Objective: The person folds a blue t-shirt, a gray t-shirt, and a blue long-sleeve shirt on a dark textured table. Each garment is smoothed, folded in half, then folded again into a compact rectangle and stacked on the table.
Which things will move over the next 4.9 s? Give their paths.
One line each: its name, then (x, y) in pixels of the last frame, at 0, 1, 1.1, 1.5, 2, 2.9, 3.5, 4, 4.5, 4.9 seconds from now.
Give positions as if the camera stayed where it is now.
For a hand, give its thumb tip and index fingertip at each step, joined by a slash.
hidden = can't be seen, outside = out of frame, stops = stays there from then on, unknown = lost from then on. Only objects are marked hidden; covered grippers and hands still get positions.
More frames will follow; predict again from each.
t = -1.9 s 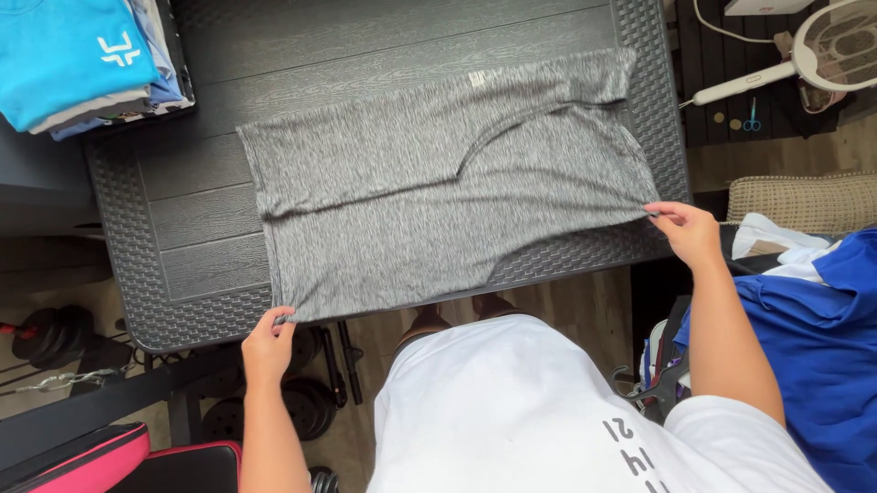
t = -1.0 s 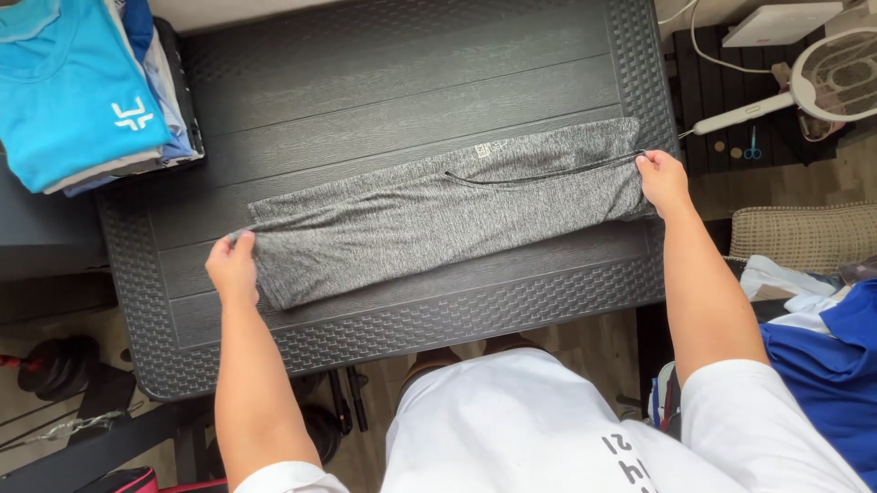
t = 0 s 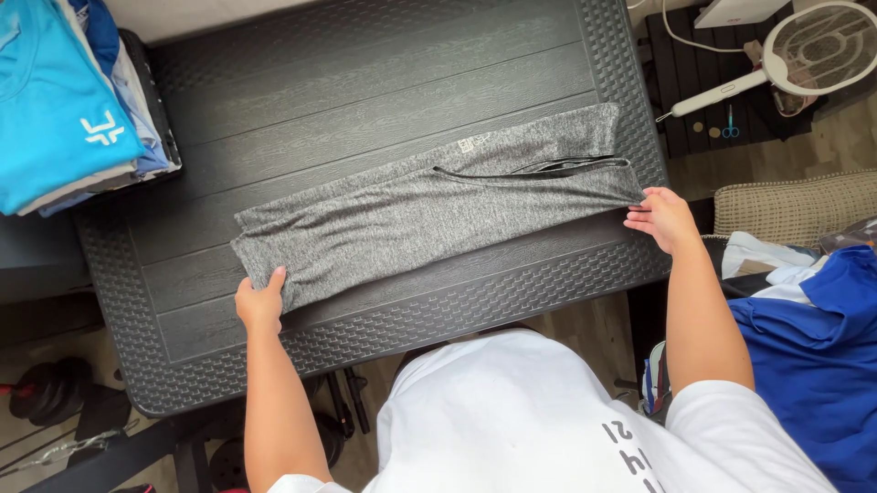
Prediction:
gray heathered sleeveless shirt: (438, 210) (464, 283) (478, 293) (515, 261) (508, 263) (461, 287) (461, 287) (444, 293) (439, 287) (380, 320)
left hand: (283, 269)/(253, 280) (310, 335)/(290, 291) (353, 328)/(337, 282) (442, 300)/(402, 249) (402, 309)/(384, 265) (487, 300)/(473, 261) (439, 310)/(420, 286) (419, 325)/(401, 324) (423, 326)/(412, 329) (351, 333)/(340, 328)
right hand: (647, 202)/(641, 192) (568, 232)/(553, 225) (521, 253)/(506, 247) (480, 258)/(479, 235) (558, 235)/(549, 206) (523, 251)/(520, 240) (512, 251)/(526, 243) (404, 239)/(408, 229) (392, 244)/(378, 226) (382, 230)/(373, 225)

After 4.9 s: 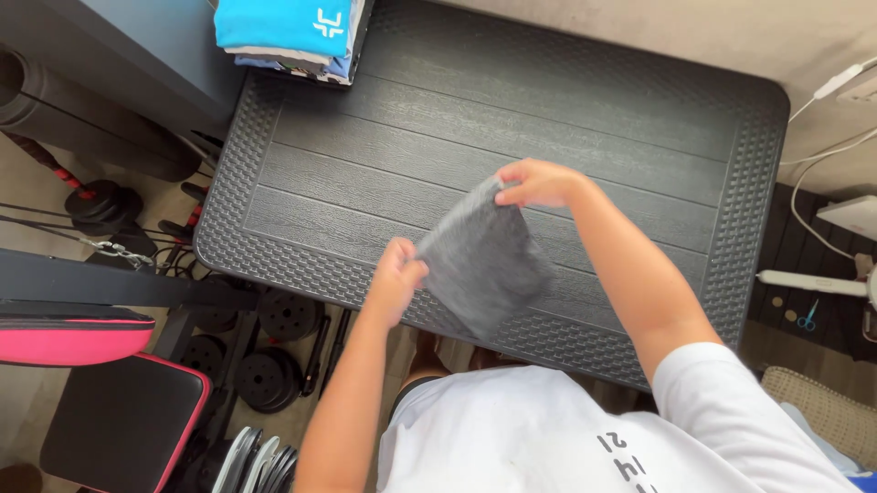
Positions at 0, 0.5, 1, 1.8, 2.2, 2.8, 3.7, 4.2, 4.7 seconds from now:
gray heathered sleeveless shirt: (482, 257) (421, 213) (420, 225) (313, 86) outside outside stops
dark gray plastic hanger: hidden hidden hidden hidden hidden hidden outside (686, 471) (686, 450)
left hand: (423, 266)/(416, 256) (394, 282)/(414, 264) (388, 265)/(371, 263) (247, 97)/(256, 73) outside (449, 196)/(466, 166) outside (670, 457)/(667, 440) (661, 440)/(663, 425)
right hand: (498, 201)/(489, 194) (501, 239)/(486, 237) (480, 229)/(485, 219) (374, 80)/(367, 74) (351, 1)/outside (483, 189)/(506, 177) outside outside outside

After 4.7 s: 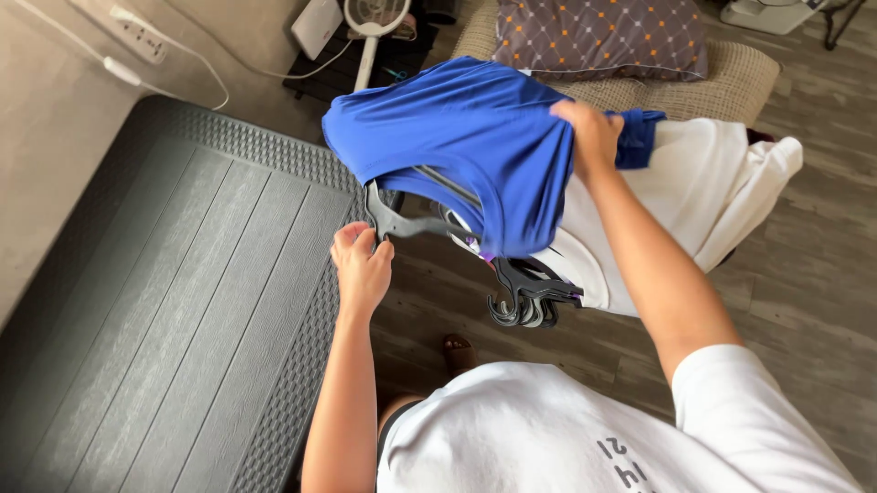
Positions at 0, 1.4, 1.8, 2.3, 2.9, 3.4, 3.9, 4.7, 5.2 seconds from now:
royal blue printed t-shirt: (473, 148) (208, 389) stops
dark gray plastic hanger: (400, 223) (121, 447) (110, 463) (127, 418) (169, 303) (212, 453) outside outside hidden
left hand: (388, 247)/(383, 240) (113, 437)/(97, 448) (97, 477)/(78, 488) (103, 464)/(94, 474) (175, 479)/(117, 488) outside outside outside outside
right hand: (557, 120)/(550, 112) (196, 349)/(159, 323) (168, 327)/(163, 323) (191, 286)/(178, 257) (204, 231)/(210, 224) (203, 349)/(205, 346) outside outside outside

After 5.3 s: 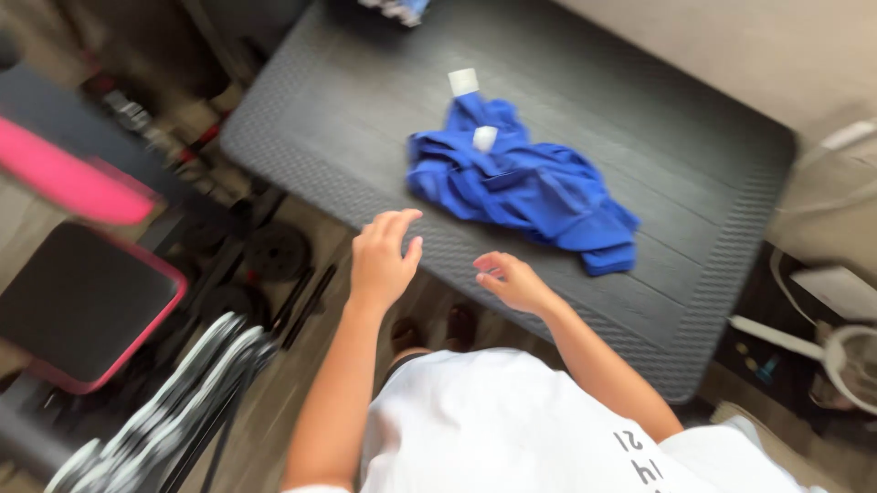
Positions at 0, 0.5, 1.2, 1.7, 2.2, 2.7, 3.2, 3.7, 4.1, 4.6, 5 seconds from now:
royal blue printed t-shirt: (521, 185) (507, 166) (531, 181) (520, 168) (530, 173) (506, 181) (517, 181) (542, 192) (534, 200) (549, 207) (564, 149)
left hand: (416, 240)/(415, 213) (460, 168)/(455, 161) (492, 181)/(490, 185) (502, 127)/(525, 136) (485, 167)/(488, 145) (470, 134)/(508, 137) (474, 124)/(497, 150) (505, 153)/(504, 148) (456, 124)/(452, 106) (486, 173)/(482, 170) (458, 48)/(455, 40)
right hand: (479, 280)/(477, 266) (493, 242)/(488, 237) (519, 205)/(501, 213) (549, 206)/(553, 205) (610, 184)/(573, 164) (547, 211)/(542, 201) (604, 195)/(575, 175) (618, 188)/(596, 195) (640, 219)/(667, 223) (589, 198)/(588, 198) (760, 137)/(765, 129)

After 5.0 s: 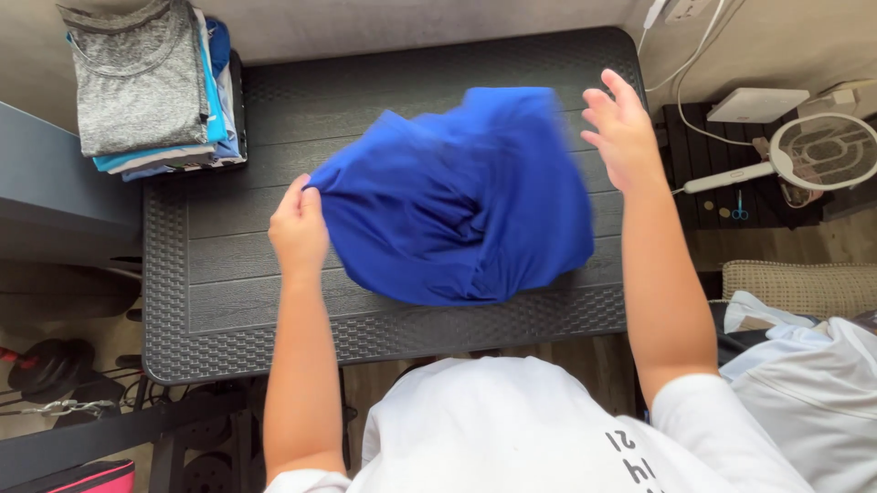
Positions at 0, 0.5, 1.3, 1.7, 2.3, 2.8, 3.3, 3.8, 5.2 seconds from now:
royal blue printed t-shirt: (455, 203) (448, 207) (442, 195) (445, 205) (445, 206) (423, 207) (431, 200) (436, 181) (402, 226)
left hand: (310, 191)/(305, 183) (453, 258)/(444, 255) (420, 250)/(419, 241) (490, 292)/(501, 288) (474, 252)/(481, 245) (419, 264)/(389, 223) (407, 195)/(397, 188) (399, 191)/(393, 188) (298, 308)/(267, 298)
right hand: (596, 92)/(596, 79) (483, 233)/(496, 231) (510, 240)/(512, 255) (505, 246)/(501, 264) (531, 236)/(507, 225) (487, 234)/(473, 209) (452, 250)/(447, 208) (501, 184)/(477, 135) (497, 198)/(491, 193)

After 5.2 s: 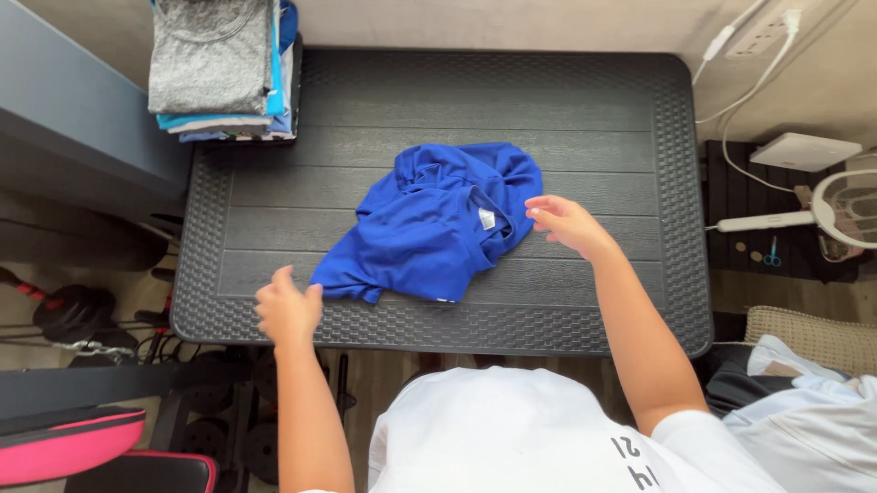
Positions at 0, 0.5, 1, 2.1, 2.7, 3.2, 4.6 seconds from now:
royal blue printed t-shirt: (436, 223) (433, 224) (444, 213) (463, 205) (457, 219) (464, 235) (539, 104)
left hand: (320, 286)/(292, 270) (386, 240)/(378, 235) (267, 201)/(268, 195) (416, 297)/(412, 273) (339, 262)/(338, 276) (326, 287)/(331, 280) (183, 51)/(188, 36)
right hand: (537, 214)/(530, 207) (511, 228)/(513, 219) (626, 214)/(632, 192) (541, 291)/(546, 270) (604, 240)/(610, 250) (615, 269)/(607, 266) outside

